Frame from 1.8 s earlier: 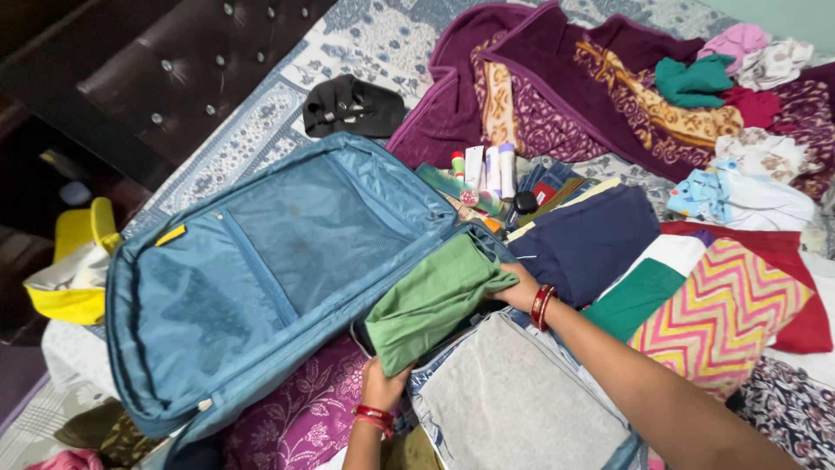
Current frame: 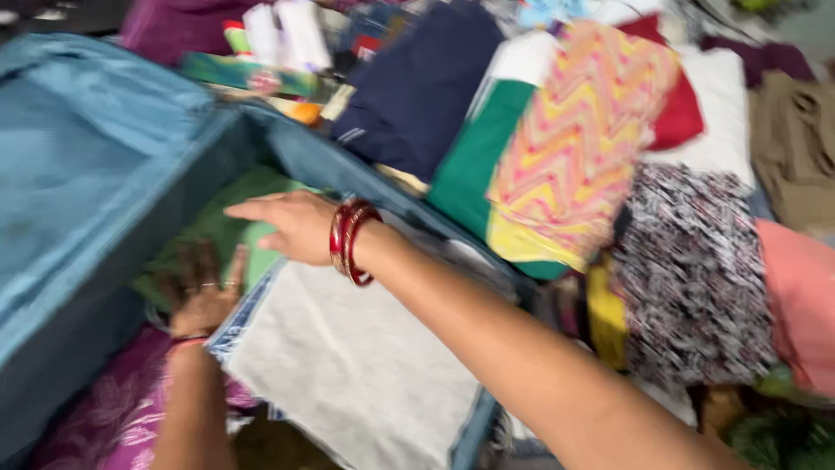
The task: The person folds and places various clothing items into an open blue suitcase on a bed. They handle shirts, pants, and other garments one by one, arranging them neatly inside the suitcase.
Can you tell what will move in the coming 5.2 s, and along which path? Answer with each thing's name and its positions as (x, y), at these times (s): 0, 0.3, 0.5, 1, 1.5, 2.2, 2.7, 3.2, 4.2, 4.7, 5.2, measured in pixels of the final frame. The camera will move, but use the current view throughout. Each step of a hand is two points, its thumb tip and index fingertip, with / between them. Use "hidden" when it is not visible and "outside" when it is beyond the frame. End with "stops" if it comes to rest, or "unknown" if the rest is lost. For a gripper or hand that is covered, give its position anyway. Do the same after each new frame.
medium green folded garment: (228, 235) (177, 226) (177, 226) (177, 226) (177, 226) (177, 226) (177, 226) (177, 226) (177, 226) (177, 226) hidden
coral pink drawstring pants: (799, 300) (799, 300) (799, 300) (799, 300) (825, 272) (830, 268) (815, 269) outside (376, 272) (194, 226) (226, 235)
left hand: (242, 287)/(242, 246) (224, 285)/(213, 239) (424, 304)/(404, 276) (798, 348)/(808, 324) (782, 349)/(774, 319) (773, 321)/(776, 322) (764, 321)/(766, 324) (757, 297)/(785, 285) (58, 406)/(216, 266) (120, 337)/(83, 308) (161, 270)/(146, 278)
right hand: (270, 243)/(235, 208) (552, 267)/(534, 234) (672, 286)/(661, 254) (823, 359)/outside outside outside outside outside (515, 189)/(480, 138) (245, 198)/(220, 163) (232, 167)/(253, 147)

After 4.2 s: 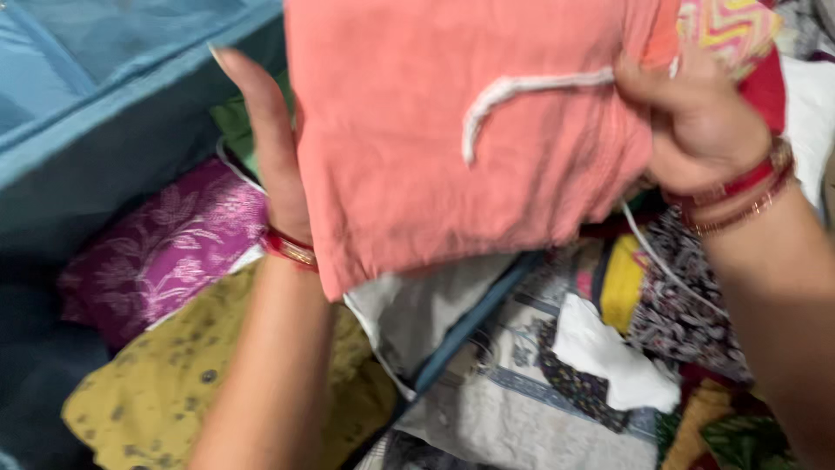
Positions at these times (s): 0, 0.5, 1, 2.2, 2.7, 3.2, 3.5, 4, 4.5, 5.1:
coral pink drawstring pants: (470, 131) (300, 67) (312, 113) (306, 113) stops
left hand: (244, 77)/(367, 40) (233, 135)/(218, 93) (258, 121)/(239, 131) (314, 164)/(327, 122) (306, 99)/(288, 92) (664, 259)/(691, 230) (762, 319)/(779, 295) (797, 341)/(816, 314) outside/(813, 336) (787, 464)/(806, 430)
right hand: (631, 71)/(610, 24) (363, 55)/(354, 14) (344, 48)/(365, 38) (355, 133)/(346, 91) (465, 119)/(459, 82) (730, 214)/(741, 189) (823, 296)/outside (808, 396)/outside outside outside

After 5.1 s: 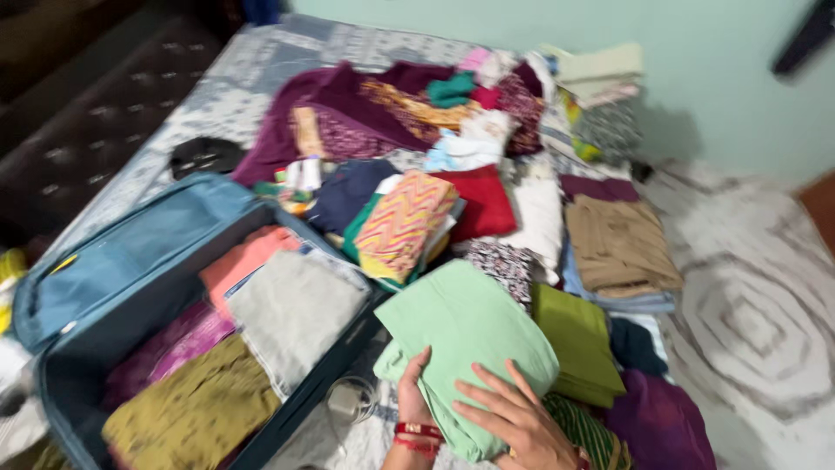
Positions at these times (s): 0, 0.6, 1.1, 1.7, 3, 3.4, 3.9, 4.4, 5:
mint green folded garment: (467, 350) (334, 335) (276, 366) (244, 299) (233, 268) (204, 251) (224, 267) stops
navy blue folded garment: (348, 193) (348, 193) (348, 193) (348, 193) (348, 193) (348, 193) (348, 193) (348, 193) (352, 173)
left hand: (426, 352)/(450, 340) (270, 376)/(305, 340) (147, 395)/(204, 382) (197, 345)/(182, 323) (195, 279)/(198, 294) (198, 265)/(186, 248) (250, 271)/(252, 251) stops
right hand: (482, 452)/(460, 401) (386, 339)/(370, 330) (317, 341)/(316, 316) (275, 264)/(272, 257) (249, 223)/(264, 221) (239, 242)/(234, 226) (255, 268)/(255, 245) (307, 221)/(317, 177) (336, 201)/(338, 181)

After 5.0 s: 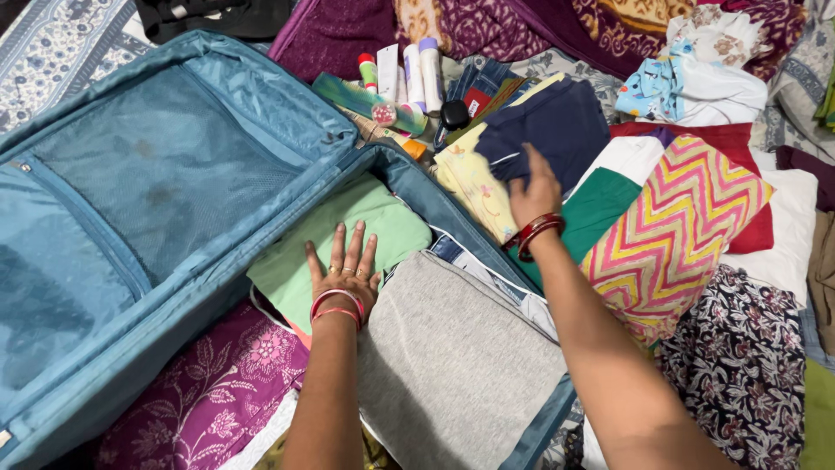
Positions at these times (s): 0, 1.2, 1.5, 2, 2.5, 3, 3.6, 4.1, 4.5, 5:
navy blue folded garment: (548, 133) (387, 459) outside outside outside outside outside outside outside outside
left hand: (378, 273)/(374, 236) outside/(234, 429) outside outside outside outside outside outside outside outside
right hand: (518, 178)/(529, 144) (497, 366)/(454, 372) outside (404, 453)/outside outside outside (398, 437)/(374, 447) outside outside outside

